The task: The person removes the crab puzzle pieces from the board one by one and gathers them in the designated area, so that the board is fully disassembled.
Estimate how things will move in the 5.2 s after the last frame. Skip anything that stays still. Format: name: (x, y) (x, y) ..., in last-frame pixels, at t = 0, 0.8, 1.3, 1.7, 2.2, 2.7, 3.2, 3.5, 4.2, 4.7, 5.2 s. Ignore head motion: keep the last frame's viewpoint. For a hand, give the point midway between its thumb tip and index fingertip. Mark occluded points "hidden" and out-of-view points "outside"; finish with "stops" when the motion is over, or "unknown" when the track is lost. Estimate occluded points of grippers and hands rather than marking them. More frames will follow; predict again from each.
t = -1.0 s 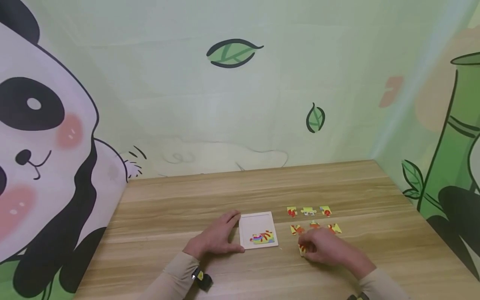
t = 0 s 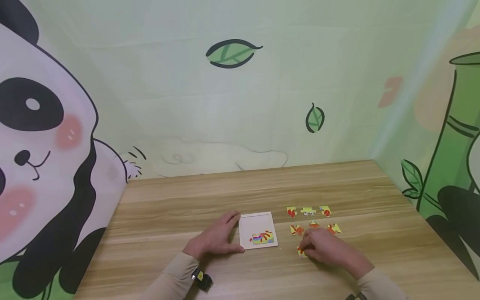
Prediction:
right hand: (294, 244) (291, 241) (277, 235) (269, 232) (260, 232) (253, 232) (253, 234) (253, 233) (253, 233) (254, 231) (252, 228)

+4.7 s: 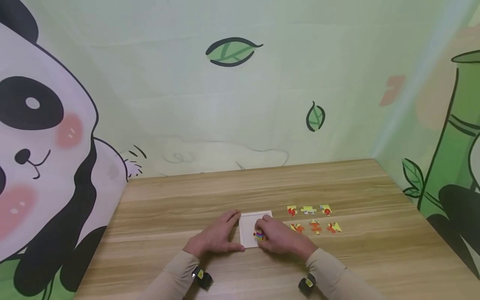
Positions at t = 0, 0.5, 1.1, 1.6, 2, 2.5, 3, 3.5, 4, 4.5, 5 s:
puzzle piece with purple and blue stripes: (259, 235) (258, 232) (259, 230) (265, 229) (275, 230) (293, 233) (305, 237) (315, 242) (320, 246) stops
right hand: (254, 230) (252, 227) (252, 229) (257, 225) (267, 225) (283, 228) (293, 231) (303, 235) (308, 238) stops

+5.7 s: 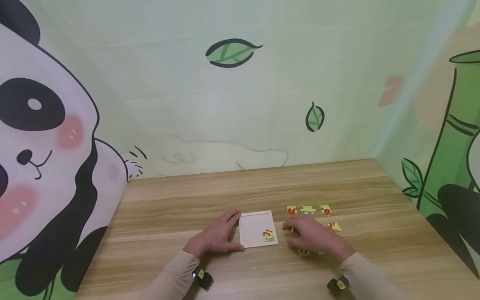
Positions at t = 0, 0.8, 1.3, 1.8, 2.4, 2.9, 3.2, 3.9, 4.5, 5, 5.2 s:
yellow-green corner puzzle piece with red stripes: (268, 235) (268, 235) (268, 235) (267, 235) (270, 234) (272, 229) (276, 226) (294, 224) (316, 226) (332, 232) (336, 236)
right hand: (279, 228) (261, 228) (261, 232) (261, 232) (262, 230) (264, 227) (267, 225) (284, 221) (303, 222) (319, 229) (322, 233)

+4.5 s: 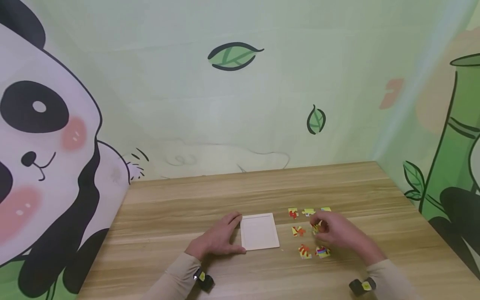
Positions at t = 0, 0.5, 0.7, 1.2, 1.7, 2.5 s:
yellow-green corner puzzle piece with red stripes: (317, 228) (334, 235) (338, 239) (344, 247) stops
right hand: (305, 225) (320, 231) (324, 235) (332, 242) (333, 245) (303, 216)

